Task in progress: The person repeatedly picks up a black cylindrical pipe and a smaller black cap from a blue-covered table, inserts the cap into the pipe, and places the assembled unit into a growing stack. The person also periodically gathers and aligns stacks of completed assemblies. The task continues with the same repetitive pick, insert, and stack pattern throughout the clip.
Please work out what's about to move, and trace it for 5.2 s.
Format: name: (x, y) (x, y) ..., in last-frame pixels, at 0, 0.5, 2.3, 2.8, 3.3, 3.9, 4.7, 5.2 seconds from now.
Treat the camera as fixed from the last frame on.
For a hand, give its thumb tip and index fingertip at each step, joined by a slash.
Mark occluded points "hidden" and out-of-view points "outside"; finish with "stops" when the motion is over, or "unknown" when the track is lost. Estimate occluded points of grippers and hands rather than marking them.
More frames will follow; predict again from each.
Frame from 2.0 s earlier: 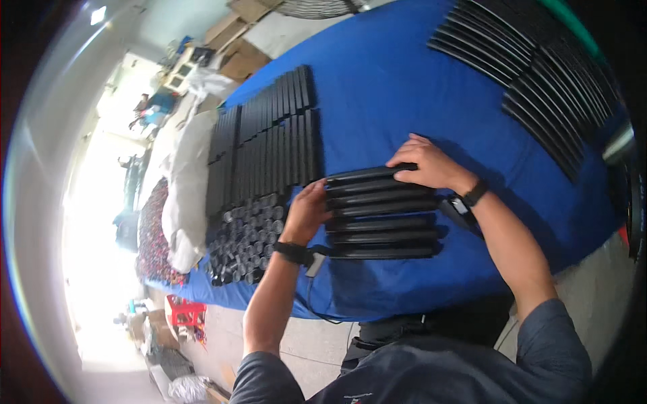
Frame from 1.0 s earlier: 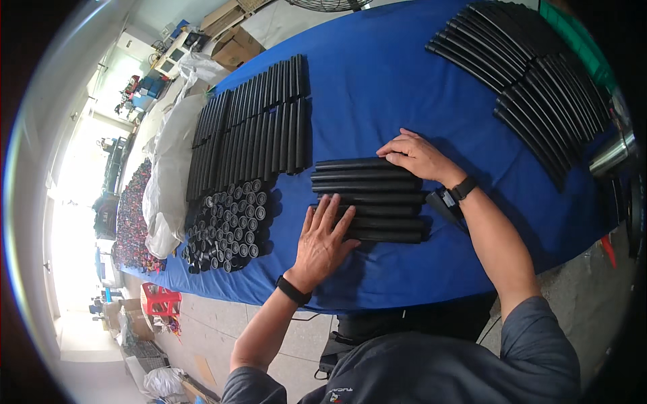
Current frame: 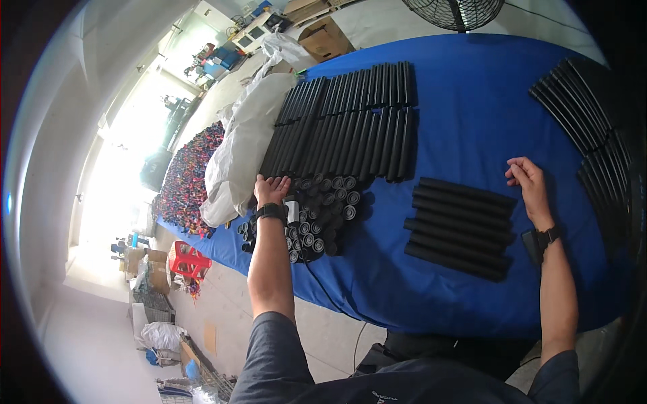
bunch of three black pipes: (276, 151) (276, 151) (300, 141) (354, 126) (479, 166) (464, 173) (462, 162) (462, 162)
left hand: (257, 174)/(271, 179) (264, 169)/(274, 175) (291, 162)/(276, 169) (307, 147)/(315, 145) (424, 144)/(426, 147) (415, 148)/(420, 156) (476, 276)/(490, 231) (485, 266)/(491, 218)
right hand: (514, 164)/(508, 165) (516, 165)/(509, 167) (513, 167)/(507, 167) (520, 156)/(510, 159) (522, 154)/(510, 149) (498, 177)/(491, 163) (493, 170)/(487, 154) (488, 157)/(481, 143)

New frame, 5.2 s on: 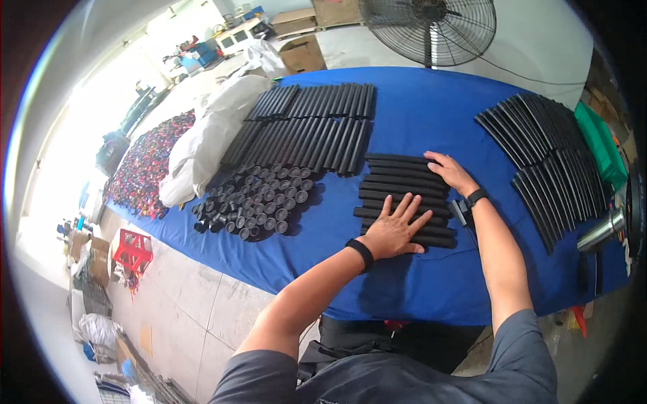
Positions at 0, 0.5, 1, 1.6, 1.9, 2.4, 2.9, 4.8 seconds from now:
black pipe: (414, 240) (414, 240) (414, 240) (414, 240) (414, 240) (414, 240) (414, 240) (395, 249)
left hand: (424, 251)/(429, 211) (427, 250)/(431, 210) (427, 250)/(432, 210) (426, 250)/(433, 210) (426, 250)/(432, 211) (425, 250)/(432, 211) (428, 251)/(433, 211) (380, 268)/(389, 252)
right hand: (431, 165)/(426, 155) (434, 162)/(432, 154) (435, 162)/(432, 156) (434, 162)/(430, 157) (433, 163)/(431, 156) (433, 162)/(431, 157) (434, 160)/(432, 155) (422, 273)/(419, 252)

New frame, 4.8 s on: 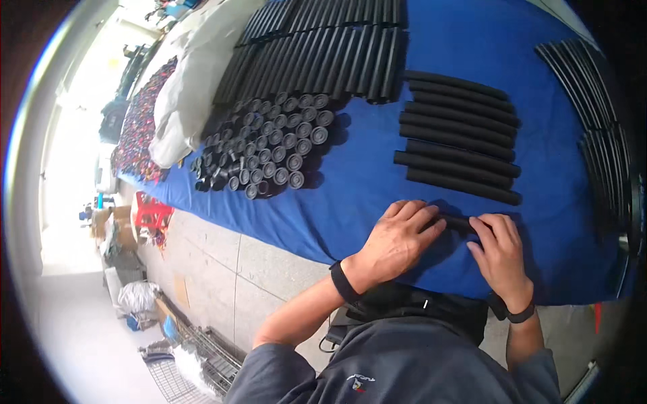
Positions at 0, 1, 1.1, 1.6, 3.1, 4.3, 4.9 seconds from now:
black pipe: (450, 222) (445, 223) (464, 225) (503, 267) (572, 259) (512, 266) (509, 269)
small black cap: (319, 134) (328, 151) (367, 185) (470, 264) hidden (475, 267) (471, 272)
left hand: (425, 237)/(439, 218) (338, 158)/(334, 140) (365, 184)/(372, 165) (498, 294)/(513, 251) (495, 281)/(501, 274) (503, 282)/(517, 245) (500, 287)/(514, 249)
right hand: (474, 244)/(475, 220) (469, 241)/(473, 222) (484, 244)/(491, 223) (500, 278)/(517, 253) (571, 266)/(580, 241) (512, 282)/(522, 255) (512, 288)/(521, 260)

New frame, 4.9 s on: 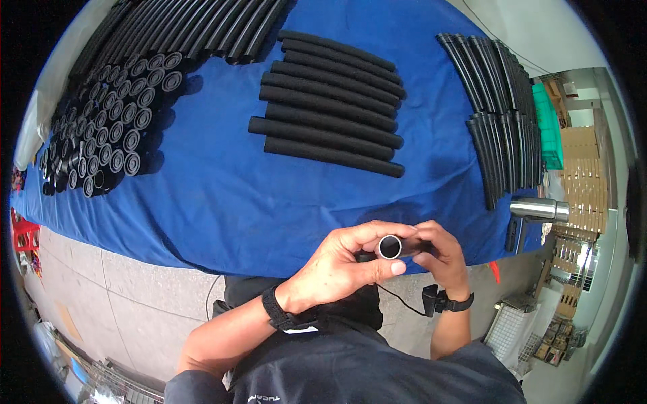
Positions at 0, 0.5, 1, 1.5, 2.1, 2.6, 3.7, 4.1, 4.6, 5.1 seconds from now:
black pipe: (404, 246) (404, 245) (407, 226) (397, 233) (400, 232) (394, 235) (339, 236) (333, 235) (345, 234) (330, 232)
small black cap: (364, 258) (365, 256) (355, 227) (372, 227) (389, 230) (343, 195) (312, 177) (306, 178) (306, 173) (286, 166)
left hand: (405, 269)/(412, 226) (403, 269)/(412, 225) (348, 220)/(365, 184) (350, 194)/(382, 205) (371, 212)/(401, 196) (319, 168)/(356, 156) (291, 134)/(324, 170) (293, 137)/(314, 170) (284, 124)/(314, 147) (272, 119)/(294, 143)
right hand: (408, 264)/(412, 235) (408, 260)/(413, 237) (411, 256)/(406, 239) (399, 254)/(398, 241) (397, 254)/(396, 241) (404, 257)/(396, 245) (360, 271)/(338, 264) (348, 274)/(341, 259) (351, 267)/(351, 246) (345, 273)/(333, 268)

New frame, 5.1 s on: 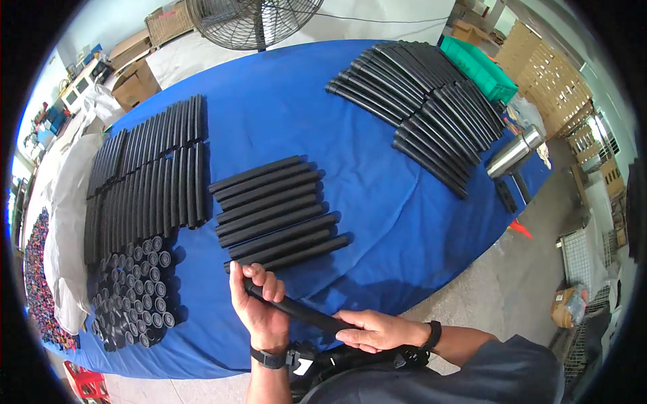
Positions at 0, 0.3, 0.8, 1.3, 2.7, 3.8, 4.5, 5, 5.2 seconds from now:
black pipe: (306, 315) (300, 315) (309, 316) (313, 318) (332, 94) (339, 98) (340, 102) (332, 105) (332, 105)
small black cap: (254, 288) (252, 290) (257, 290) (260, 292) (313, 76) (318, 80) (317, 84) (305, 88) (305, 88)
left hand: (229, 265)/(248, 274) (232, 266)/(250, 277) (226, 268)/(249, 268) (234, 271)/(251, 269) (282, 296)/(288, 294) (296, 292)/(298, 292) (294, 294)/(297, 296) (295, 290)/(299, 291) (297, 288)/(302, 291)
right hand: (338, 336)/(332, 335) (340, 337)/(333, 331) (341, 332)/(341, 331) (337, 339)/(334, 338) (332, 102)/(343, 97) (344, 112)/(354, 108) (345, 116)/(360, 112) (350, 136)/(356, 125) (359, 230)/(354, 204)

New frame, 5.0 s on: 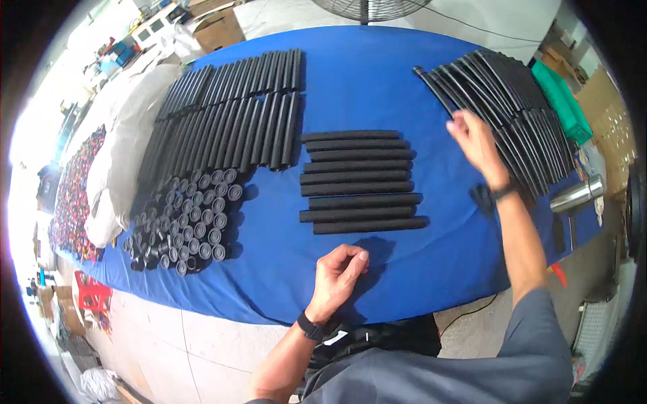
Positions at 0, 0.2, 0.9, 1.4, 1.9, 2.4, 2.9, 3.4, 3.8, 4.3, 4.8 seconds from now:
black pipe: (439, 94) (439, 94) (439, 94) (439, 94) (435, 84) (427, 83) (421, 83) (428, 87) stops
black pipe: (369, 225) (369, 225) (369, 225) (369, 225) (369, 225) (369, 225) (369, 225) (369, 225) (373, 224) (378, 241) (416, 265)
small black cap: (418, 71) (418, 71) (418, 71) (418, 71) (412, 65) (403, 62) stops
small black cap: (235, 192) (235, 192) (235, 192) (235, 192) (235, 192) (235, 192) (235, 192) (235, 192) (233, 175) (264, 204) (374, 278)
left hand: (364, 255)/(366, 258) (367, 254)/(369, 258) (361, 254)/(363, 259) (366, 260)/(365, 265) (362, 264)/(361, 270) (372, 264)/(369, 266) (378, 262)/(375, 262) (373, 255)/(370, 257) (246, 195)/(241, 170) (263, 214)/(258, 196) (397, 280)/(396, 248)
right hand: (452, 128)/(459, 120) (442, 217)/(445, 192) (437, 110)/(452, 88) (435, 102)/(454, 83) (431, 99)/(452, 77) (432, 101)/(455, 83) (437, 104)/(455, 82) (423, 208)/(429, 165) (407, 258)/(408, 217) (402, 255)/(402, 230) (431, 282)/(438, 262)

